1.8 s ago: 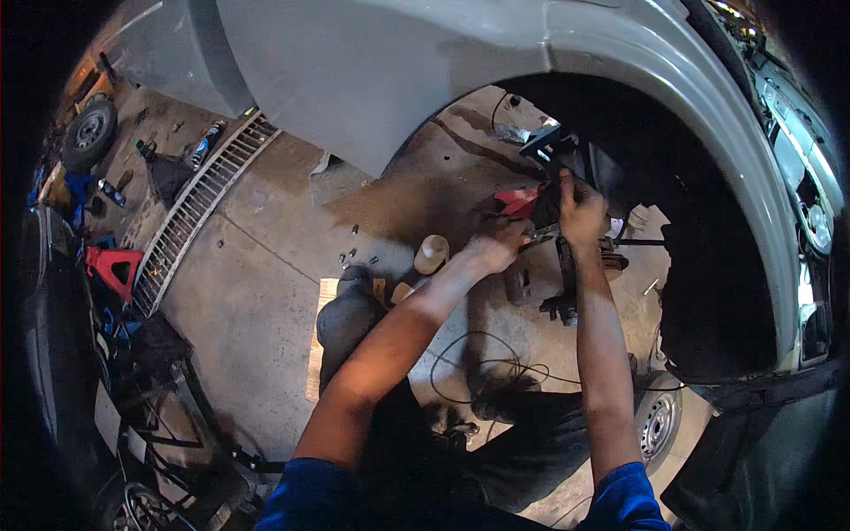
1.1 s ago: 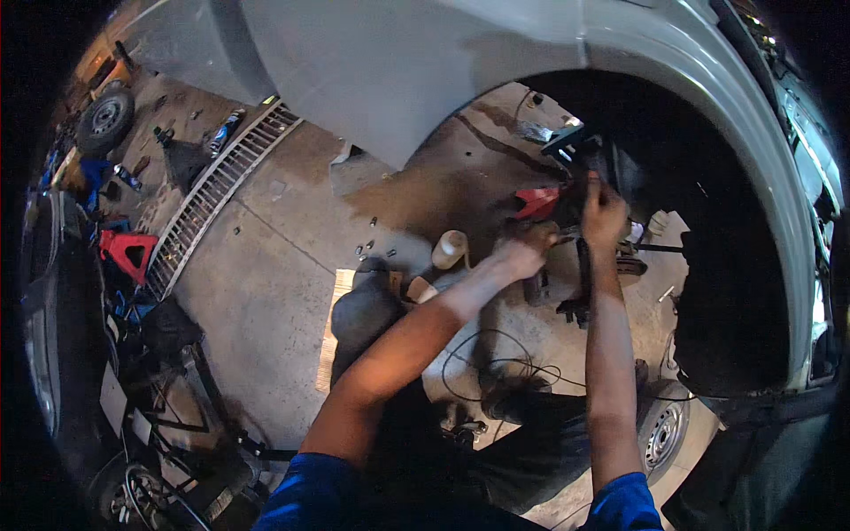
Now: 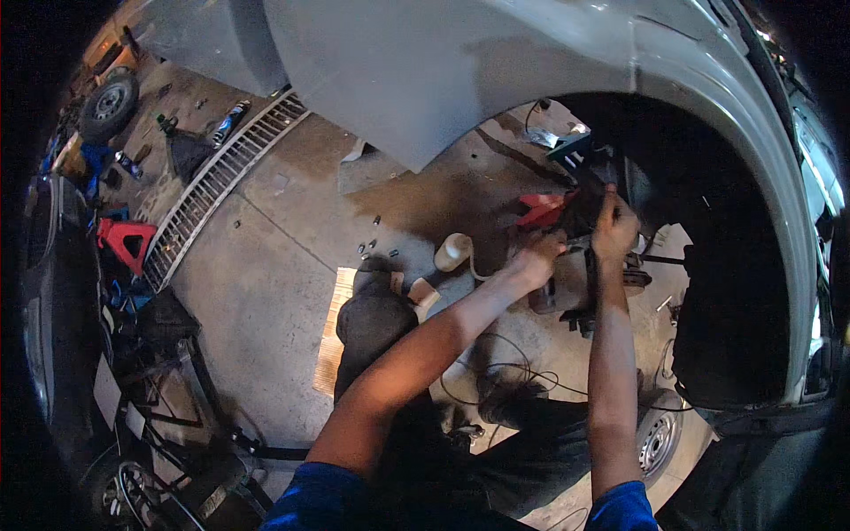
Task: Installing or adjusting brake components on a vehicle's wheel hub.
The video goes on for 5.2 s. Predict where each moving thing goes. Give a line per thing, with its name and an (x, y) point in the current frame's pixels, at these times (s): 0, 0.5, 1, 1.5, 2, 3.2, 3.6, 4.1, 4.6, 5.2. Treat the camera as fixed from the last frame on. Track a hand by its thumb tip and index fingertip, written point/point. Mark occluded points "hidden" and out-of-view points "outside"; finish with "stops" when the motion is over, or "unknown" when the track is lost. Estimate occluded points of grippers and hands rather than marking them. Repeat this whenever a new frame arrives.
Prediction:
left hand: (561, 248)/(559, 238) (558, 246)/(557, 240) (554, 246)/(553, 239) (556, 245)/(553, 235) (548, 244)/(549, 236) (555, 250)/(560, 235) (553, 249)/(554, 241) (559, 245)/(556, 237) (554, 250)/(557, 239) (516, 260)/(518, 255)
right hand: (609, 185)/(605, 199) (605, 186)/(600, 195) (600, 190)/(596, 195) (603, 187)/(597, 198) (598, 186)/(592, 197) (617, 187)/(614, 187) (641, 265)/(646, 248) (658, 267)/(660, 247) (617, 187)/(612, 189) (555, 180)/(563, 181)

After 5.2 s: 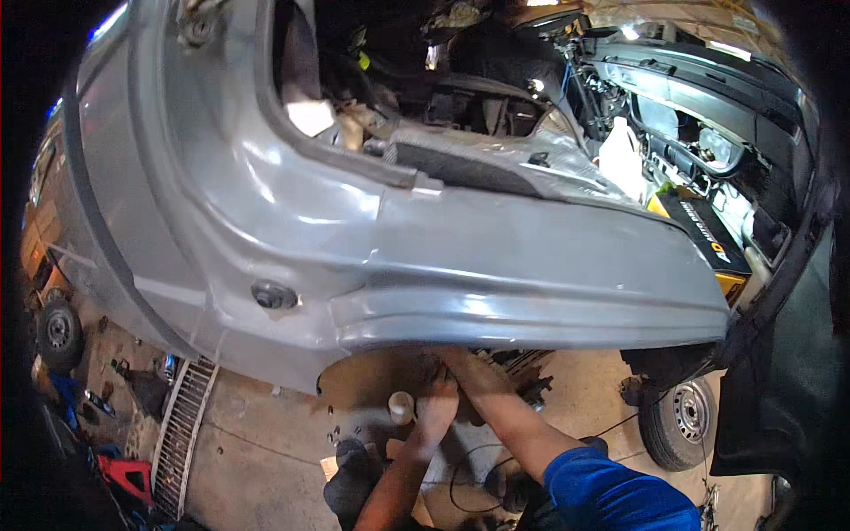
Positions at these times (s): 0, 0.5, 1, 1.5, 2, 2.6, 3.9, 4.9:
metal wrench: hidden hidden (457, 352) (460, 352) (454, 354) (462, 348) (471, 360) (475, 360)
left hand: (447, 392)/(447, 387) (456, 387)/(453, 383) (469, 377)/(465, 366) (472, 378)/(470, 368) (469, 379)/(466, 368) (468, 376)/(464, 364) (460, 373)/(461, 368) (467, 368)/(460, 362)
right hand: (446, 308)/(454, 302) (428, 322)/(437, 309) (396, 321)/(416, 335) (399, 318)/(423, 338) (394, 322)/(420, 340) (420, 308)/(430, 324) (488, 311)/(488, 313) (496, 346)/(496, 339)

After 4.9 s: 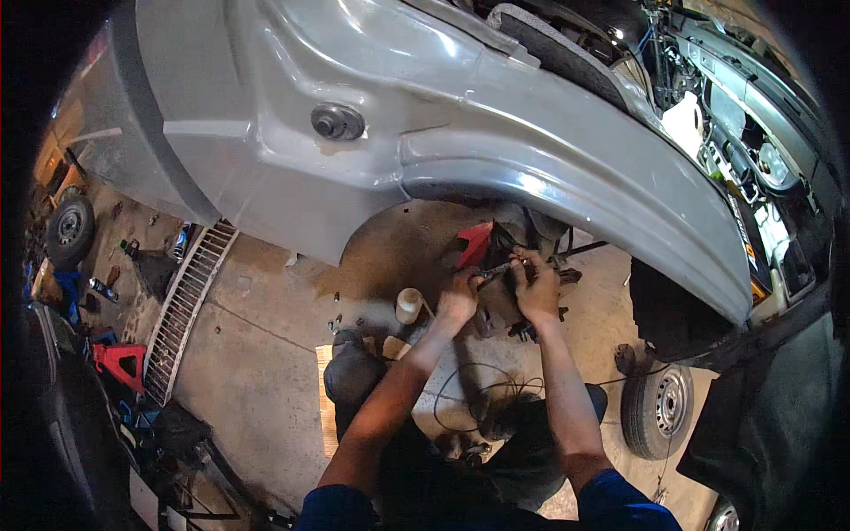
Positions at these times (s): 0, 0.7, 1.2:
translucent bleeder hose: (429, 311) (457, 318) (406, 313)
left hand: (483, 278)/(477, 271) (462, 273)/(462, 273) (399, 295)/(403, 293)
right hand: (520, 260)/(522, 254) (507, 257)/(512, 252) (499, 257)/(504, 250)

